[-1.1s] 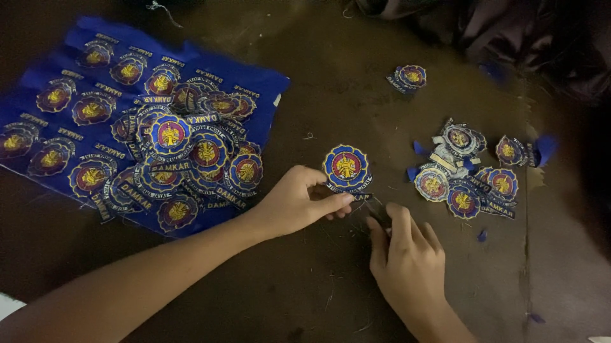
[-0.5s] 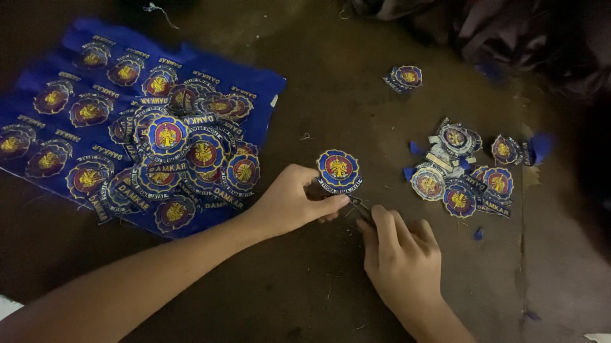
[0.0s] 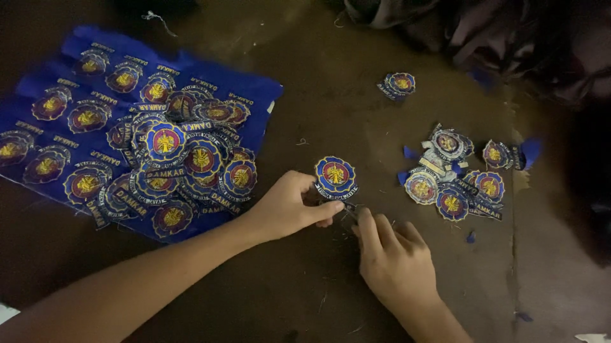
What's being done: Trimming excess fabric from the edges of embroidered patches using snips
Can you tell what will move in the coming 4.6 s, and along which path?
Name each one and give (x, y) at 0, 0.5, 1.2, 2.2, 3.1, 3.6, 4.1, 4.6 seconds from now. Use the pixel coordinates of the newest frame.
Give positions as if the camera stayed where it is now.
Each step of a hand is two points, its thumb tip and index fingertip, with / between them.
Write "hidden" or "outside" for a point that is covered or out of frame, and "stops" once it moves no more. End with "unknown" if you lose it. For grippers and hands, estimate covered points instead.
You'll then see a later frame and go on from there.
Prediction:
small metal thread snips: (352, 213) (357, 215) (358, 216) (356, 216) (372, 211) (366, 211) (362, 213) (359, 212)
left hand: (339, 210)/(335, 211) (342, 207)/(340, 211) (343, 206)/(340, 211) (341, 205)/(338, 208) (336, 195)/(338, 212) (339, 200)/(339, 211) stops
right hand: (363, 225)/(368, 208) (360, 229)/(367, 212) (361, 228)/(366, 216) (360, 226)/(364, 221) (367, 223)/(380, 210) (364, 221)/(375, 207) (363, 223)/(371, 206) (359, 225)/(369, 209)

